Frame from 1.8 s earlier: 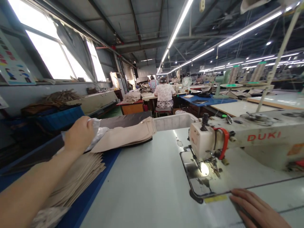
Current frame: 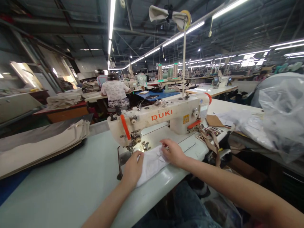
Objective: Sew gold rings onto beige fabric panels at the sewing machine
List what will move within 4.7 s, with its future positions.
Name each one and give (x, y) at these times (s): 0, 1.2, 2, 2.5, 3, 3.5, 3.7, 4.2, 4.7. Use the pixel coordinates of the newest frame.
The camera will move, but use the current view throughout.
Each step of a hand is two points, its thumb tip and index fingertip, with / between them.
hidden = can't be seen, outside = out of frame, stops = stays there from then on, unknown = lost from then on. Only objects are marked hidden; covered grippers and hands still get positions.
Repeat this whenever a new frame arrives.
white tissue packet of gold rings: (153, 162) (151, 158) (173, 148) (170, 136) (172, 135) (174, 136) (174, 137) (171, 140) (172, 142)
left hand: (142, 154)/(144, 155) (141, 171)/(150, 165) (156, 158)/(160, 155) (163, 133)/(161, 128) (168, 140)/(174, 134) (166, 141)/(169, 143) (164, 145)/(167, 147) (163, 148)/(166, 147) (176, 155)/(180, 149)
right hand: (163, 151)/(159, 145) (167, 157)/(158, 155) (180, 150)/(178, 146) (179, 143)/(180, 142) (177, 142)/(175, 143) (179, 146)/(177, 142) (181, 149)/(178, 148) (181, 142)/(181, 147) (185, 139)/(184, 141)

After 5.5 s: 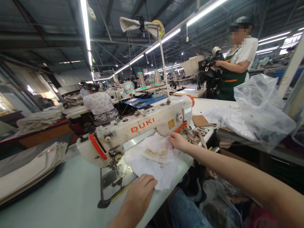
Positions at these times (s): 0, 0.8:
right hand: (169, 139)/(168, 141) (157, 127)/(155, 129)

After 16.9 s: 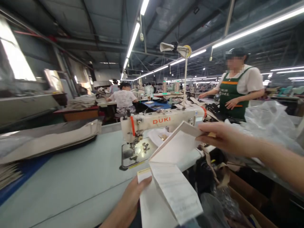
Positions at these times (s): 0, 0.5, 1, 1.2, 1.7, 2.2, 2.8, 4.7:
small white notebook: (164, 187) (107, 202) (102, 191) (101, 190) (104, 182) (105, 182) (108, 183) (104, 187)
left hand: (153, 176)/(155, 172) (106, 182)/(114, 179) (100, 179)/(102, 175) (100, 176)/(98, 174) outside/(38, 222) outside unknown
right hand: (198, 138)/(198, 141) (126, 210)/(117, 209) (116, 168)/(117, 160) (110, 173)/(110, 167) (112, 172)/(109, 163) (112, 172)/(112, 163) (110, 174)/(114, 165) (113, 176)/(110, 165)

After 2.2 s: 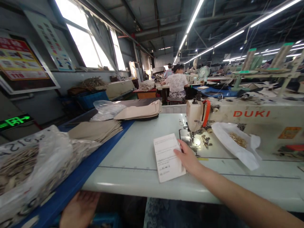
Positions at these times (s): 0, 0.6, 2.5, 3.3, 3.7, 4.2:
small white notebook: (169, 157) (172, 159) (169, 161) (166, 163) (167, 159) (167, 157)
slim pen: hidden hidden hidden (179, 170) (180, 158) (183, 160)
gray tool drawer: hidden (81, 215) hidden (80, 207) stops
left hand: (82, 190)/(86, 179) outside unknown
right hand: (175, 150)/(173, 141) (174, 152)/(175, 144) (175, 154)/(172, 142) (174, 171)/(166, 171) (168, 162)/(174, 162) (170, 166)/(174, 166)

